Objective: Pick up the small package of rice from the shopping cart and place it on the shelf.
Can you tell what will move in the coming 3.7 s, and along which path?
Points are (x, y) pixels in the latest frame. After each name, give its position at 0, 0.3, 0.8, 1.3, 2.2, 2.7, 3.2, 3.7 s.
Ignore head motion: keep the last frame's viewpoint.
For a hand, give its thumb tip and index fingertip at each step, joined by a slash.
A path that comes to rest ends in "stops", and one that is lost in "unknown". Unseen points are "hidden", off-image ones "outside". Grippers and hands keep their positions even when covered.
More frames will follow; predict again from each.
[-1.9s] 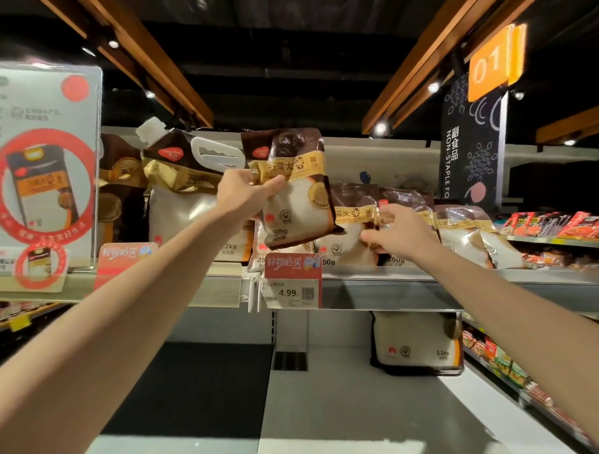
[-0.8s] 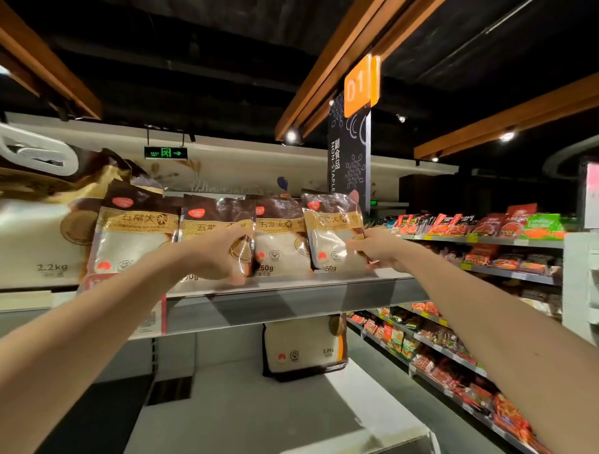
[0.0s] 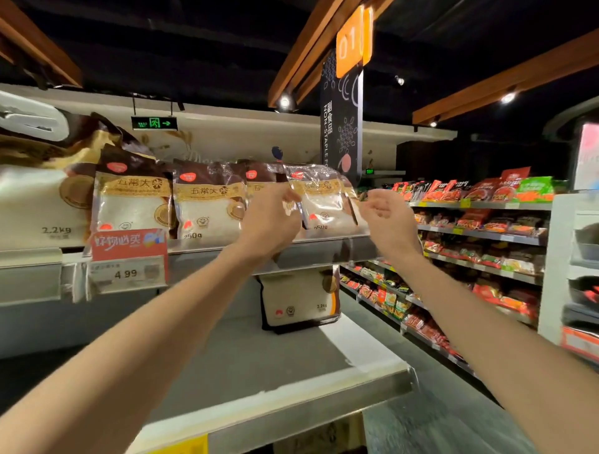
left hand: (296, 208)/(300, 197) (380, 337)/(385, 330) outside unknown
right hand: (360, 203)/(366, 195) (415, 319)/(413, 316) outside unknown

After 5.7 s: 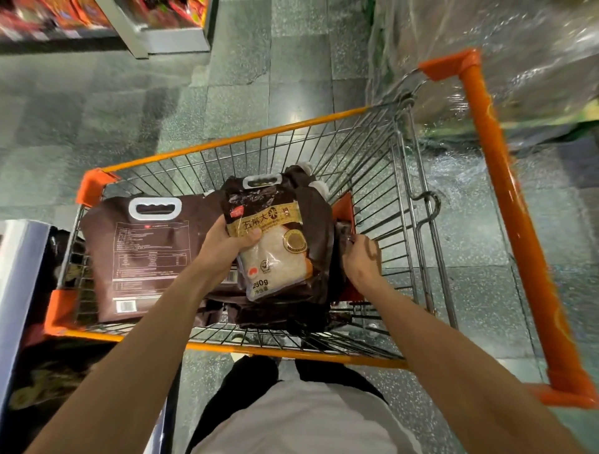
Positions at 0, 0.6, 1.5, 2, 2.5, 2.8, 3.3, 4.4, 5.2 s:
small brown and gold rice packet: (270, 243) (235, 249) (181, 242) (204, 268) (96, 261) outside hidden hidden hidden
small brown and gold rice packet: (343, 245) (321, 200) (233, 258) (274, 238) (194, 227) outside hidden hidden hidden
left hand: (263, 235)/(254, 220) (224, 222)/(223, 227) (211, 255)/(205, 235) (188, 234)/(207, 240) (121, 248)/(123, 233) outside unknown
right hand: (352, 244)/(353, 240) (334, 156)/(326, 156) (229, 250)/(184, 208) (266, 242)/(270, 227) (166, 217)/(183, 186) outside unknown

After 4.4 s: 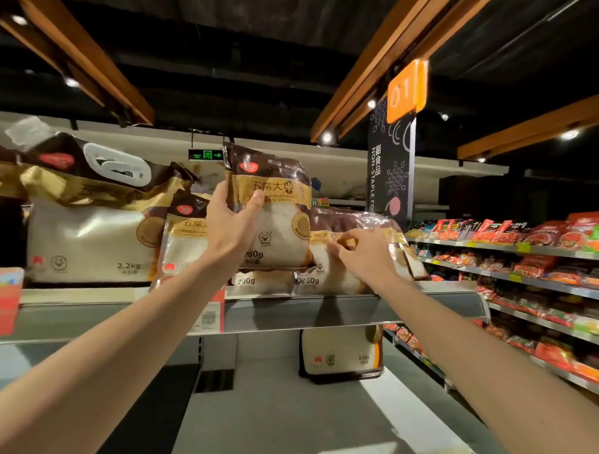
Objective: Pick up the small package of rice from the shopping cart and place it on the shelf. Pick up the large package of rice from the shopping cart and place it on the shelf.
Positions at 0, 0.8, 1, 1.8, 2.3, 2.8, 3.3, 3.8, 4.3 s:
small brown and gold rice packet: (270, 208) (259, 207) (267, 215) (255, 251) (256, 249) (259, 250) hidden hidden hidden
small brown and gold rice packet: (231, 192) (208, 203) (195, 228) (191, 244) (197, 240) (187, 245) hidden hidden hidden
small brown and gold rice packet: (337, 253) (318, 259) (318, 259) (318, 259) (318, 259) (318, 259) hidden hidden hidden
left hand: (260, 190)/(254, 189) (229, 189)/(231, 199) (200, 216)/(201, 221) (200, 262)/(161, 222) (187, 254)/(172, 230) (231, 430)/(241, 420) outside unknown
right hand: (331, 240)/(343, 232) (266, 216)/(279, 221) (269, 221)/(286, 228) (256, 264)/(286, 244) (280, 267)/(284, 256) (300, 396)/(296, 402) outside unknown

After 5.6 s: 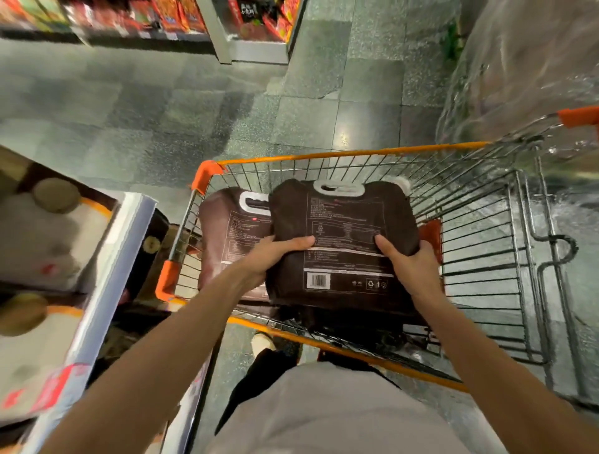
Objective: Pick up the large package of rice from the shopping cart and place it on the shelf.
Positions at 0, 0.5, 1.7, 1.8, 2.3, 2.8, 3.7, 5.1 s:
large 2.2 kg rice bag with white handle: (343, 245) (217, 228) (339, 229) (341, 232) (347, 233) (184, 160) hidden outside
left hand: (313, 247)/(311, 245) (217, 229)/(205, 225) (311, 220)/(291, 239) (303, 224)/(299, 238) (323, 239)/(311, 255) (157, 192)/(151, 194) unknown
right hand: (378, 237)/(398, 240) (275, 224)/(278, 226) (362, 236)/(375, 233) (366, 234)/(378, 234) (371, 242)/(380, 238) (243, 157)/(250, 152) unknown

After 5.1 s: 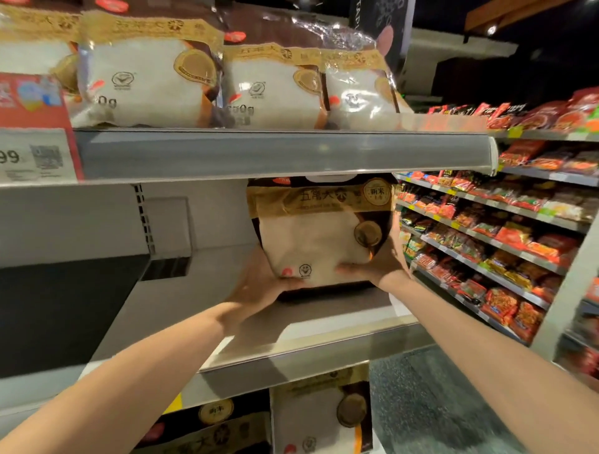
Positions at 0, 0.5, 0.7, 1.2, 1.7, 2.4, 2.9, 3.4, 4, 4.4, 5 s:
large 2.2 kg rice bag with white handle: (321, 236) (316, 222) (316, 225) (313, 221) (314, 215) stops
left hand: (308, 286)/(287, 250) (307, 267)/(270, 231) (295, 265)/(263, 208) (295, 276)/(301, 228) (392, 341)/(403, 333) outside outside outside outside outside outside
right hand: (336, 268)/(372, 225) (325, 253)/(366, 211) (323, 262)/(373, 201) (342, 267)/(347, 217) (445, 335)/(446, 321) outside outside outside outside outside outside

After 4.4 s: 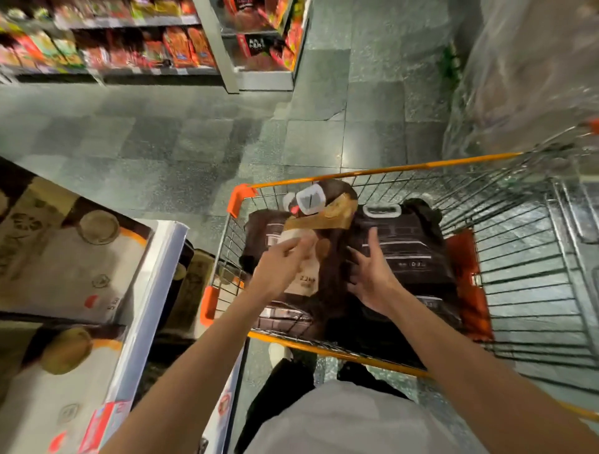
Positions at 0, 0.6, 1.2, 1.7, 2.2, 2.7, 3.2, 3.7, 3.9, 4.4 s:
large 2.2 kg rice bag with white handle: (314, 253) (361, 253) (296, 216) (318, 228) (233, 193) outside outside outside outside outside
left hand: (316, 237)/(311, 245) (313, 261)/(296, 274) (310, 258)/(311, 272) (310, 273)/(311, 276) (209, 225)/(200, 225) outside unknown
right hand: (366, 229)/(331, 245) (371, 265)/(375, 273) (360, 271)/(371, 273) (364, 281)/(369, 270) (264, 199)/(271, 194) outside unknown

